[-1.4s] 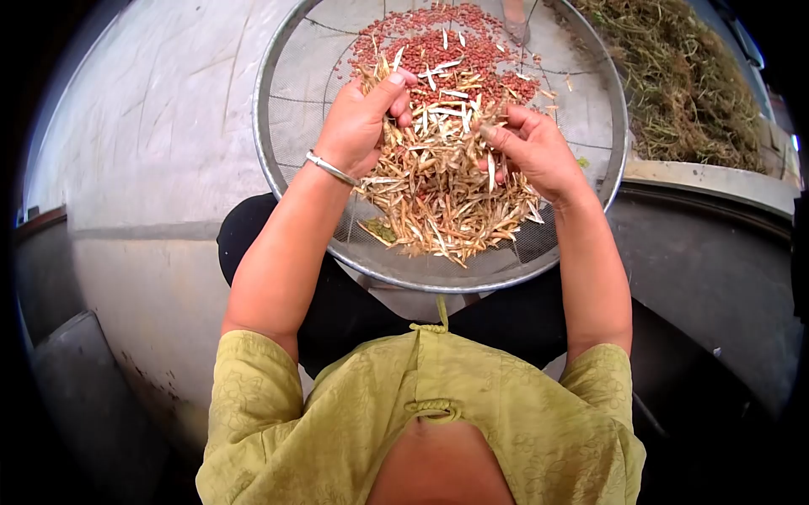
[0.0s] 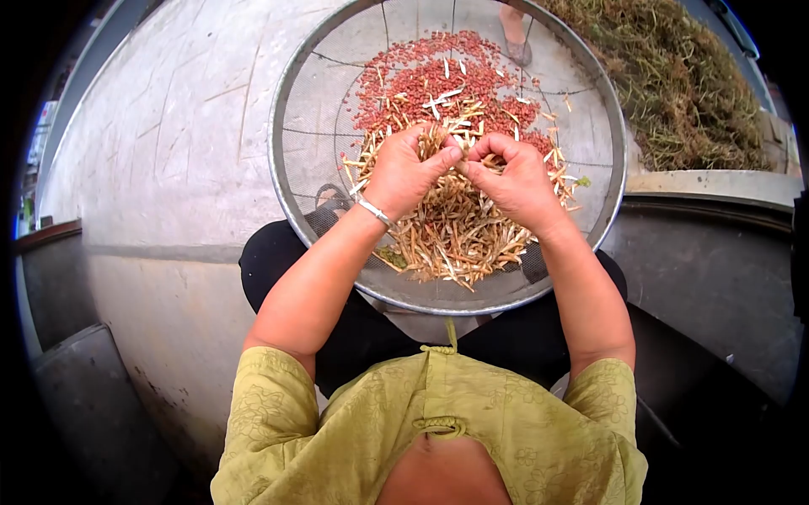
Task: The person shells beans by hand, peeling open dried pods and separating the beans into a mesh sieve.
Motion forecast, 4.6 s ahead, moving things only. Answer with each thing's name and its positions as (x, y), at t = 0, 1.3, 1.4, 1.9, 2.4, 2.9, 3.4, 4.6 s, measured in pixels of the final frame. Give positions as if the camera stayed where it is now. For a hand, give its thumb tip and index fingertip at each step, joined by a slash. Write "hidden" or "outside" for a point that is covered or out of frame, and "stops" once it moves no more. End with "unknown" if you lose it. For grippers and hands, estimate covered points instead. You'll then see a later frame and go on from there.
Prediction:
bunch of dried bean pod husks: (432, 141) (433, 137) (431, 136) (428, 134) (425, 136) (412, 129) (403, 126) (438, 149)
left hand: (459, 151)/(454, 146) (452, 145)/(446, 147) (454, 141)/(451, 145) (448, 134)/(447, 136) (455, 136)/(456, 137) (440, 129)/(437, 134) (431, 122)/(437, 132) (462, 157)/(469, 158)
right hand: (465, 166)/(473, 165) (462, 154)/(469, 166) (472, 144)/(471, 153) (465, 152)/(465, 150) (454, 157)/(453, 156) (460, 155)/(442, 144) (479, 137)/(462, 120) (467, 141)/(463, 138)

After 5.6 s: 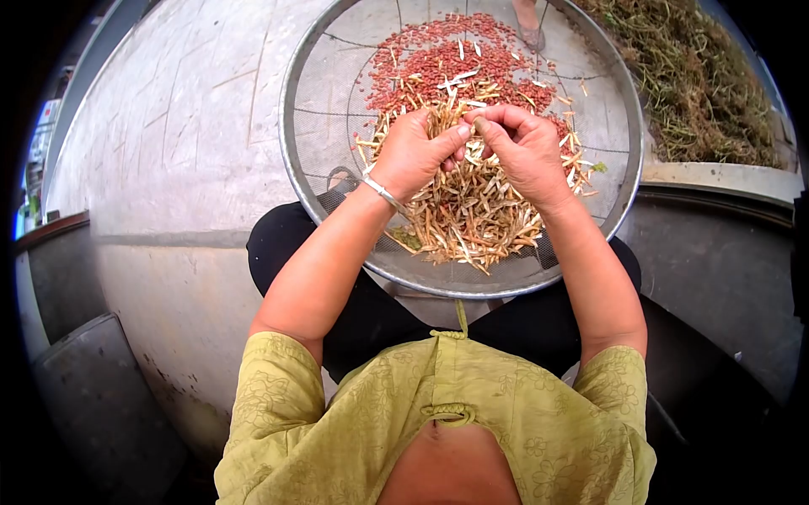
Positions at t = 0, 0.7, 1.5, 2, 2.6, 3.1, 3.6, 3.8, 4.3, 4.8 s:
bunch of dried bean pod husks: (444, 121) (437, 117) (444, 118) (447, 131) (456, 157) (467, 174) (665, 348) (650, 337) hidden hidden
left hand: (470, 127)/(469, 131) (464, 125)/(460, 124) (469, 133)/(463, 122) (464, 149)/(454, 129) (474, 179)/(474, 165) (493, 180)/(496, 184) (676, 347)/(673, 346) (663, 347)/(653, 332) (709, 307)/(700, 299) (410, 87)/(425, 72)
right hand: (477, 121)/(469, 118) (488, 122)/(481, 116) (478, 126)/(471, 119) (478, 130)/(471, 136) (476, 171)/(468, 161) (530, 297)/(523, 272) (564, 365)/(558, 357) (567, 367)/(561, 364) (575, 369)/(571, 364) (568, 278)/(558, 268)

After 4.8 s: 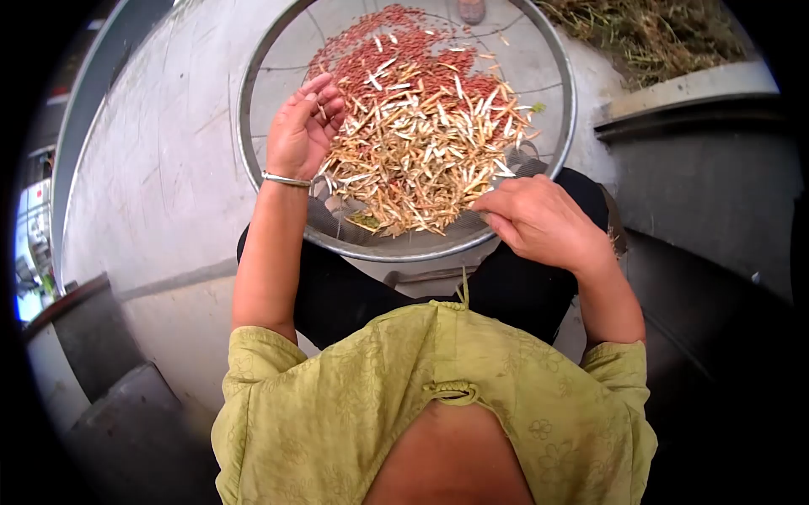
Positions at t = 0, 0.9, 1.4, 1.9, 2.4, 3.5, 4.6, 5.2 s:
bunch of dried bean pods: hidden (372, 161) (371, 109) (364, 136) (346, 132) (346, 121) (364, 128) (364, 115)
left hand: (313, 94)/(326, 77) (318, 109)/(331, 97) (356, 113)/(377, 105) (358, 113)/(375, 106) (340, 113)/(353, 104) (361, 112)/(363, 114) (378, 125)/(369, 129) (380, 115)/(374, 117)
right hand: (498, 216)/(485, 208) (388, 166)/(376, 150) (382, 99)/(376, 98) (379, 132)/(366, 122) (395, 107)/(410, 117) (369, 121)/(378, 133) (381, 118)/(384, 121) (380, 106)/(384, 109)

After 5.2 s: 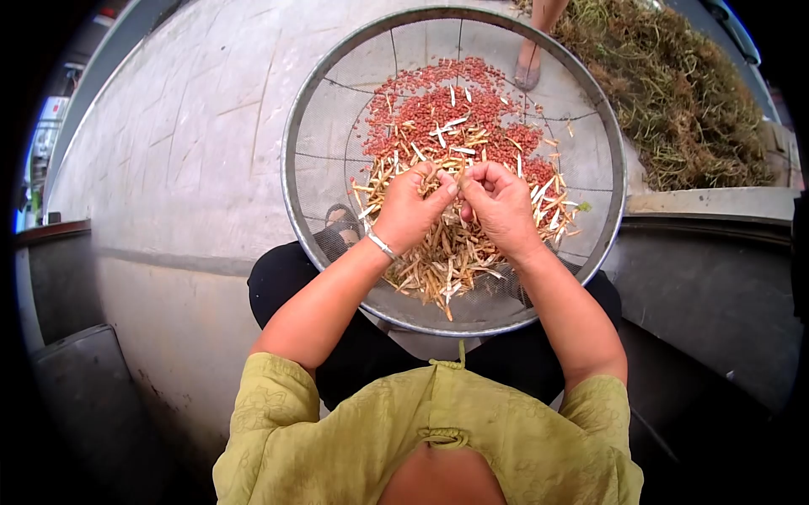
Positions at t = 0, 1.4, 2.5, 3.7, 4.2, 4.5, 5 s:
bunch of dried bean pods: (439, 179) (444, 197) (450, 197) (435, 172) (446, 184) (439, 180) (415, 163)
left hand: (455, 185)/(448, 185) (448, 171)/(470, 177) (467, 205)/(472, 205) (449, 175)/(443, 182) (464, 189)/(469, 187) (457, 184)/(459, 192) (428, 171)/(436, 165)
right hand: (462, 179)/(463, 182) (460, 181)/(455, 179) (461, 182)/(460, 180) (473, 180)/(475, 172) (468, 170)/(475, 180) (481, 164)/(484, 168) (426, 291)/(409, 266)

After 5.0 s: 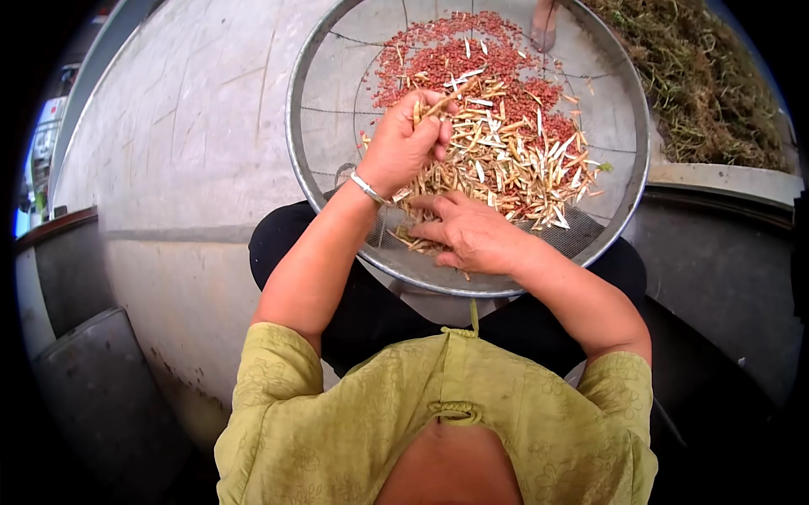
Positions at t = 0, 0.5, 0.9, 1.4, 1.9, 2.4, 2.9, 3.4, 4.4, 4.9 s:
bunch of dried bean pods: (430, 109) (436, 110) (456, 109) (411, 101) (399, 111) (387, 96) (436, 121) (446, 112) (441, 121) (439, 121)
left hand: (445, 116)/(454, 110) (453, 116)/(457, 109) (461, 119)/(466, 110) (426, 104)/(429, 98) (394, 76)/(405, 104) (406, 84)/(418, 98) (462, 123)/(460, 120) (461, 120)/(457, 118) (469, 118)/(468, 122) (458, 115)/(463, 136)
right hand: (442, 247)/(424, 220) (482, 141)/(482, 142) (472, 125)/(463, 123) (511, 149)/(509, 132) (469, 231)/(471, 220) (453, 163)/(459, 156) (474, 125)/(475, 135) (470, 129)/(473, 136) (471, 129)/(474, 127) (462, 138)/(453, 123)

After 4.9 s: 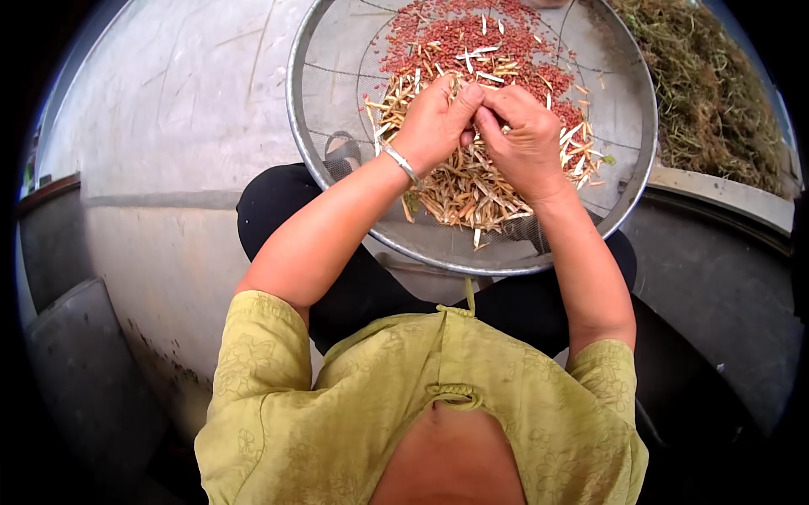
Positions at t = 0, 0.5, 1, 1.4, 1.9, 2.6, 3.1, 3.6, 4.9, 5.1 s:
bunch of dried bean pods: (458, 88) (419, 65) (456, 91) (400, 47) (404, 50) (486, 88) (482, 89) (479, 86) (483, 92) (492, 89)
left hand: (480, 84)/(479, 107) (438, 54)/(448, 59) (477, 97)/(474, 101) (416, 29)/(426, 45) (427, 45)/(437, 49) (511, 95)/(496, 107) (500, 99)/(496, 102) (498, 95)/(495, 100) (498, 102)/(500, 101) (510, 97)/(508, 110)
right hand: (481, 108)/(474, 91) (457, 165)/(463, 161) (479, 114)/(486, 71) (420, 163)/(416, 108) (518, 121)/(516, 119) (517, 93)/(511, 100) (522, 96)/(512, 93) (516, 100)/(509, 93) (518, 114)/(511, 102) (519, 109)/(519, 99)

